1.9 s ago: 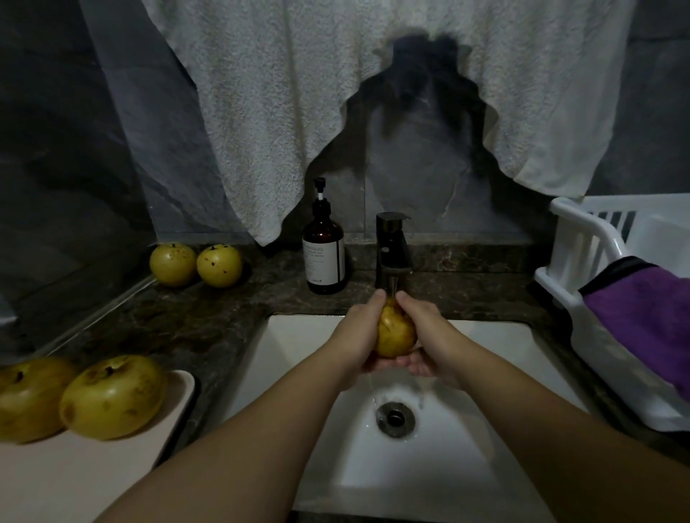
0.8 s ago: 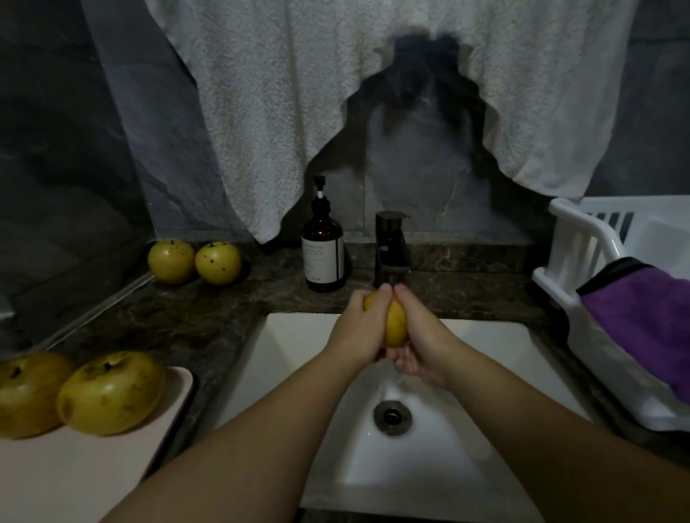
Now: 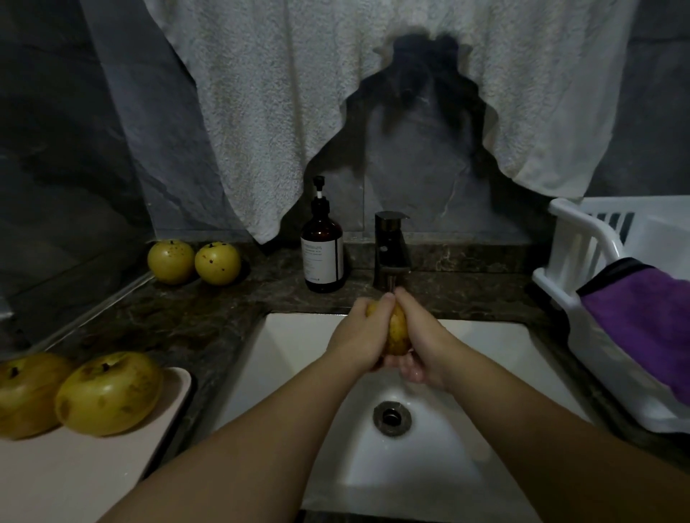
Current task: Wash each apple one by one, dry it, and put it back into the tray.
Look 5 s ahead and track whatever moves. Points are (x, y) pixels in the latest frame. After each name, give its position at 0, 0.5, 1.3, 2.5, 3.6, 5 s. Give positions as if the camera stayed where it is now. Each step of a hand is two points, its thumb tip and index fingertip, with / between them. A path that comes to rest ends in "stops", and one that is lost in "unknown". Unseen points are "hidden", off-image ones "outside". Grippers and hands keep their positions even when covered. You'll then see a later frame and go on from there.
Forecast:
yellow apple: (390, 327) (390, 324) (398, 323) (419, 319) (396, 342) (308, 260)
left hand: (386, 287)/(387, 308) (378, 282)/(386, 302) (402, 295)/(390, 303) (374, 352)/(376, 343) (409, 331)/(393, 330) (295, 237)/(303, 248)
right hand: (392, 289)/(384, 315) (378, 294)/(382, 287) (377, 254)/(390, 214) (397, 345)/(420, 292) (375, 375)/(386, 303) (318, 182)/(309, 194)

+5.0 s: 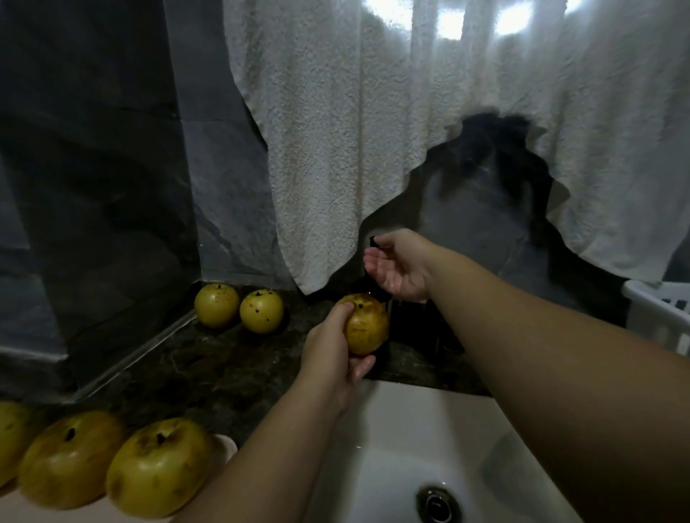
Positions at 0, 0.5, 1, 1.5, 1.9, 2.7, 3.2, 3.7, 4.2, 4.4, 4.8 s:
yellow apple: (362, 325) (362, 324) (358, 346) (437, 423) (445, 424) (447, 417) (450, 413) (467, 418) (459, 419) (462, 421) (464, 426)
left hand: (351, 301)/(356, 311) (352, 300)/(356, 311) (334, 310)/(354, 332) (437, 381)/(455, 405) (448, 382)/(464, 407) (442, 382)/(471, 408) (439, 379)/(471, 406) (469, 378)/(484, 403) (459, 380)/(476, 405) (465, 381)/(472, 396) (472, 387)/(469, 395)
right hand: (374, 243)/(367, 255) (373, 250)/(365, 253) (379, 271)/(361, 285) (435, 392)/(440, 362) (450, 390)/(434, 366) (447, 391)/(431, 370) (444, 386)/(434, 369) (456, 382)/(452, 376) (444, 390)/(442, 380) (460, 368)/(445, 373) (471, 377)/(455, 388)

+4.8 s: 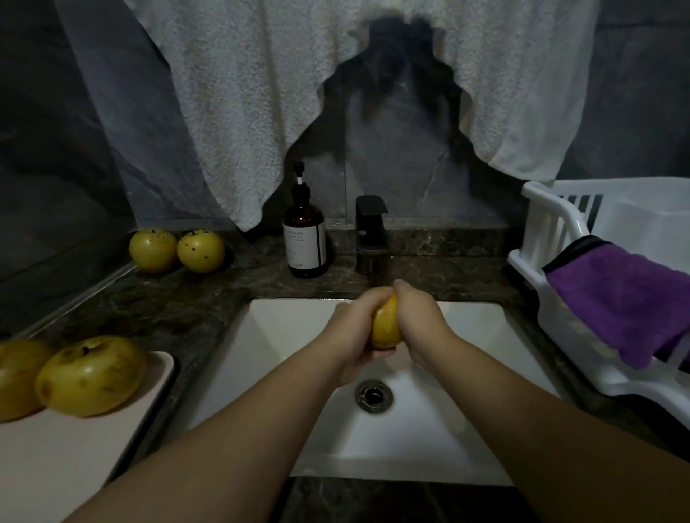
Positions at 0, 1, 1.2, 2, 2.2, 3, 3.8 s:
yellow apple: (385, 321) (379, 323) (379, 314) (381, 317) (383, 318) (379, 311) (376, 310)
left hand: (388, 286)/(391, 297) (381, 274)/(375, 293) (363, 271)/(380, 285) (387, 276)/(382, 284) (387, 273)/(384, 290) (376, 270)/(379, 283) (371, 267)/(385, 300)
right hand: (390, 280)/(378, 292) (384, 274)/(368, 283) (377, 275)/(366, 274) (395, 275)/(376, 283) (396, 277)/(382, 278) (382, 270)/(365, 271) (374, 274)/(364, 275)

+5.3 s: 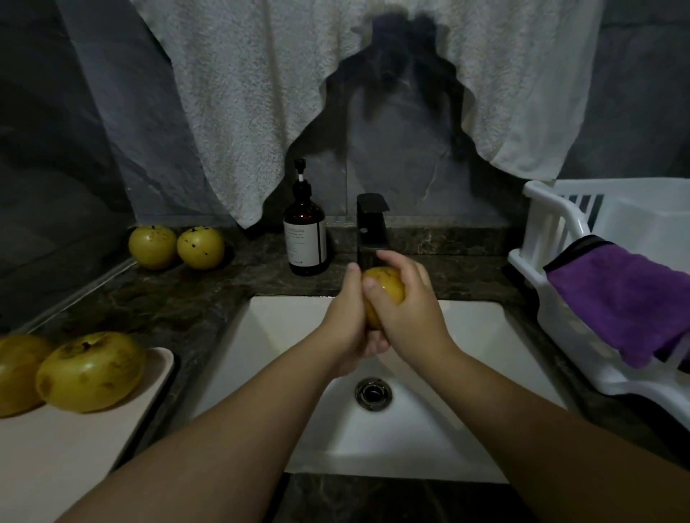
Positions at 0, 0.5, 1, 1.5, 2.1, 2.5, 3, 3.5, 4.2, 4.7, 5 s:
yellow apple: (382, 297) (379, 318) (365, 306) (365, 312) (344, 302) (347, 303) (347, 303) (362, 298) (375, 309) (375, 311) (370, 303)
left hand: (362, 262)/(389, 294) (373, 274)/(384, 303) (355, 268)/(386, 298) (356, 273)/(378, 297) (331, 271)/(366, 295) (331, 272)/(363, 298) (330, 273)/(363, 298) (344, 279)/(378, 298) (365, 277)/(383, 288) (366, 278)/(381, 289) (358, 275)/(374, 285)
right hand: (368, 275)/(371, 256) (374, 274)/(364, 276) (360, 288)/(364, 263) (371, 304)/(366, 268) (362, 311)/(350, 283) (363, 309)/(353, 285) (361, 312)/(353, 287) (343, 320)/(367, 263) (374, 288)/(366, 272) (370, 290)/(363, 271) (346, 310)/(362, 268)

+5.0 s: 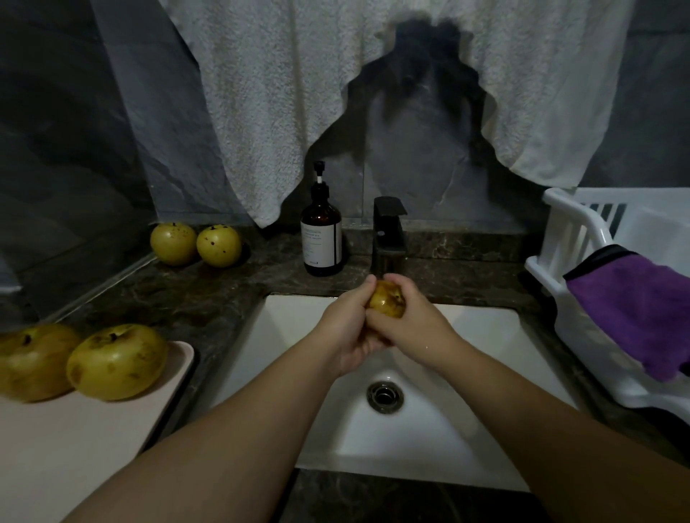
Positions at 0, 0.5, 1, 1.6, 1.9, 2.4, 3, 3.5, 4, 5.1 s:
yellow apple: (386, 305) (392, 309) (388, 320) (385, 319) (386, 311) (387, 313) (380, 299) (382, 298) (383, 295) (388, 315)
left hand: (375, 277)/(389, 288) (381, 276)/(388, 271) (386, 276)/(399, 286) (379, 278)/(388, 288) (375, 272)/(386, 284) (383, 276)/(398, 294) (388, 281)/(379, 281) (385, 280)/(384, 286) (379, 278)/(381, 283) (380, 280)/(380, 292)
right hand: (362, 311)/(378, 271) (393, 273)/(373, 308) (389, 271)/(389, 283) (383, 277)/(383, 284) (376, 284)/(379, 280) (392, 283)/(383, 276) (398, 227)/(395, 219) (400, 229)/(393, 207) (401, 228)/(395, 200) (390, 277)/(383, 296)

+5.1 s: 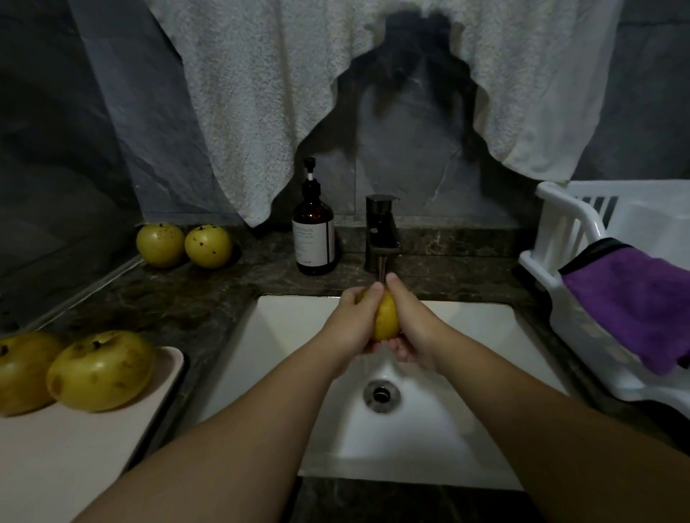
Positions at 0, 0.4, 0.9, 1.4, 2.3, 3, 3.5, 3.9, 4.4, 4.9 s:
left hand: (374, 278)/(374, 291) (377, 274)/(378, 279) (375, 266)/(389, 303) (368, 265)/(380, 287) (401, 280)/(382, 289) (415, 320)/(385, 282) (416, 329)/(387, 284) (413, 319)/(381, 280) (413, 325)/(379, 276) (413, 316)/(378, 269)
right hand: (384, 275)/(377, 294) (382, 276)/(379, 284) (385, 276)/(385, 280) (387, 276)/(379, 310) (394, 280)/(385, 299) (385, 281)/(380, 306) (383, 280)/(377, 314) (383, 280)/(376, 304) (382, 281)/(378, 289) (389, 275)/(372, 301)

